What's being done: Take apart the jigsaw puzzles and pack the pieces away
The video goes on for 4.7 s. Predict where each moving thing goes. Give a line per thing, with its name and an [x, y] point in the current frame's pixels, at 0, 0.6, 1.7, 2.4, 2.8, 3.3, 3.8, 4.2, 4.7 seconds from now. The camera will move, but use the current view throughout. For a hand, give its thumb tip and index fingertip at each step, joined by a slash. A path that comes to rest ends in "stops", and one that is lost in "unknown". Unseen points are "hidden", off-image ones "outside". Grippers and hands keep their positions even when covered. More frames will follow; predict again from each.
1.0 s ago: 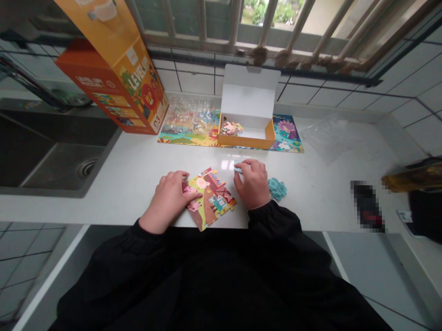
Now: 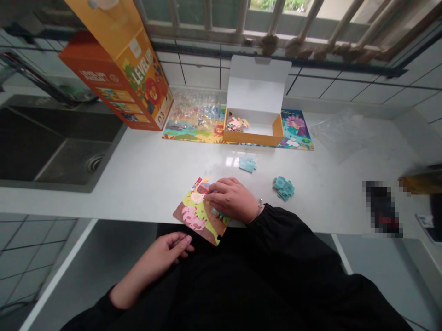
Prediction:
cartoon pig jigsaw puzzle: [204, 211] [199, 209] [222, 180] stops
strip of pink and brown puzzle pieces: [195, 222] [192, 220] [197, 177] [218, 169] [215, 168] [224, 173] [259, 155] [248, 159] [246, 163]
left hand: [196, 237]/[191, 248] [196, 218]/[200, 223] [202, 178]/[207, 180] [215, 169]/[217, 173] [211, 164]/[216, 169] [228, 184]/[230, 183] [229, 185]/[230, 187] [229, 188]/[230, 190] [217, 178]/[217, 183]
right hand: [210, 202]/[206, 201] [204, 195]/[203, 197] [222, 180]/[218, 174] [223, 175]/[230, 166] [226, 173]/[228, 171] [223, 174]/[224, 173] [258, 151]/[259, 153] [243, 162]/[249, 162] [244, 162]/[245, 164]

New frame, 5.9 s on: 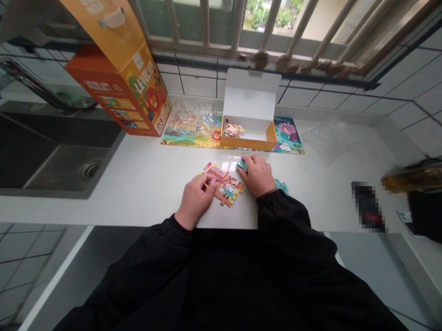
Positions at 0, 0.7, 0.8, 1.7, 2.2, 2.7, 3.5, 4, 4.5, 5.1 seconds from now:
cartoon pig jigsaw puzzle: [222, 184] [218, 183] [218, 182] [202, 154] [220, 188] [221, 189] [227, 188] [232, 183] [227, 193] [231, 190]
left hand: [214, 180]/[215, 184] [208, 181]/[203, 176] [207, 180]/[203, 175] [198, 160]/[193, 154] [214, 212]/[216, 201] [214, 201]/[214, 189] [214, 200]/[212, 199] [223, 194]/[221, 193] [229, 198]/[224, 205] [229, 199]/[225, 205]
right hand: [240, 169]/[242, 159] [218, 201]/[222, 183] [218, 201]/[222, 183] [229, 188]/[232, 174] [234, 185]/[231, 179] [226, 194]/[227, 187] [234, 184]/[238, 176] [242, 180]/[247, 171] [235, 190]/[235, 187] [238, 185]/[240, 182]

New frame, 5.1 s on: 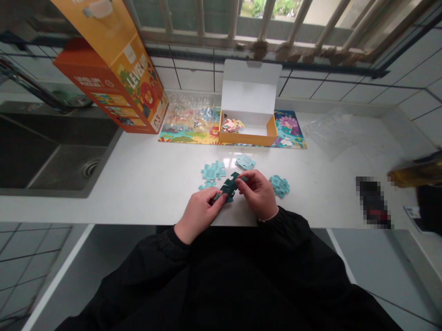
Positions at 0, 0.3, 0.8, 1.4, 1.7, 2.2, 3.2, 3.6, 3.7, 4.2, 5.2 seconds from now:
left hand: [227, 196]/[224, 203] [225, 194]/[221, 203] [223, 193]/[218, 205] [220, 192]/[217, 205] [217, 191]/[220, 192] [211, 192]/[206, 181] [205, 185]/[209, 175] [215, 182]/[209, 166] [214, 183]/[209, 166] [218, 190]/[222, 171] [224, 178]/[222, 173]
right hand: [236, 182]/[238, 180] [236, 186]/[238, 183] [234, 194]/[236, 192] [227, 190]/[228, 184] [231, 187]/[233, 189] [226, 189]/[226, 181] [223, 197]/[222, 193] [223, 196]/[223, 192] [224, 195]/[224, 191] [227, 188]/[233, 175] [229, 186]/[231, 174]

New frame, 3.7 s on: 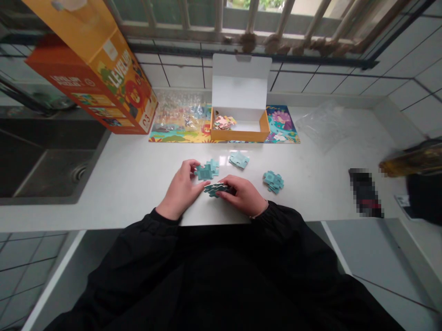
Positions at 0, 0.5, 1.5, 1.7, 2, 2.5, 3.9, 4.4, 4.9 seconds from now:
cartoon pig jigsaw puzzle: [217, 189] [220, 181] [222, 180] [223, 180] [260, 181] [271, 178] [274, 181] stops
left hand: [207, 182]/[201, 165] [211, 189]/[215, 170] [216, 177]/[214, 172] [215, 175]/[216, 173] [218, 179]/[218, 179] [220, 187]/[219, 186] stops
right hand: [217, 193]/[217, 190] [220, 186]/[226, 173] [222, 184]/[224, 172] [222, 183]/[224, 178] [258, 183]/[260, 173] [269, 180]/[276, 174] [272, 187]/[279, 176] [268, 186]/[274, 185] [270, 188]/[277, 181]

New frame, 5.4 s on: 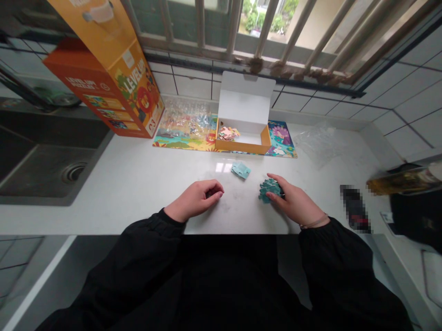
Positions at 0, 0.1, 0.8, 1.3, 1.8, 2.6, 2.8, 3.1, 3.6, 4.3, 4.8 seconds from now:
cartoon pig jigsaw puzzle: [270, 189] [269, 188] [267, 187] [267, 187] [265, 152] [246, 131] [244, 132] [243, 136] stops
stack of teal-backed puzzle pieces: [269, 194] [268, 192] [267, 190] [267, 190] [265, 155] [246, 133] [244, 134] [243, 137] stops
light teal-backed puzzle piece: [240, 171] [240, 171] [240, 171] [240, 171] [240, 171] [240, 171] [240, 171] [240, 171] [240, 171] [238, 171] [255, 129]
strip of pink and brown puzzle pieces: [240, 169] [240, 169] [240, 169] [240, 169] [240, 169] [240, 169] [240, 169] [240, 169] [240, 169] [238, 170] [255, 128]
right hand: [269, 194]/[267, 177] [269, 190]/[265, 174] [265, 190]/[263, 177] [264, 191]/[264, 177] [263, 159]/[260, 146] [248, 134]/[244, 129] [247, 137]/[244, 130] [243, 144]/[244, 135] [244, 139]/[252, 145] [236, 178]/[240, 171] [251, 133]/[256, 130]

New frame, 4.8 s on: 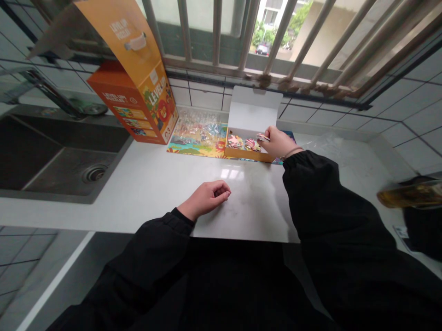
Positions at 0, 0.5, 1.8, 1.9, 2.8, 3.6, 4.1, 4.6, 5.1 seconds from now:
small orange box with white lid: [251, 139] [251, 139] [251, 139] [251, 139] [266, 143] [308, 146] [338, 149] stops
clear plastic bag: [325, 149] [325, 149] [327, 148] [326, 153] [227, 173] [230, 175] [224, 172] [185, 123] [192, 139]
left hand: [231, 196]/[229, 197] [229, 195]/[228, 195] [230, 193]/[228, 195] [230, 193]/[228, 195] [219, 178]/[218, 176] [223, 181]/[222, 180] [219, 177]/[217, 176] [211, 131]/[213, 127] [243, 168]/[242, 156]
right hand: [260, 141]/[264, 138] [252, 143]/[258, 142] [307, 159]/[309, 163] [310, 159]/[311, 159] [267, 159]/[267, 156] unknown

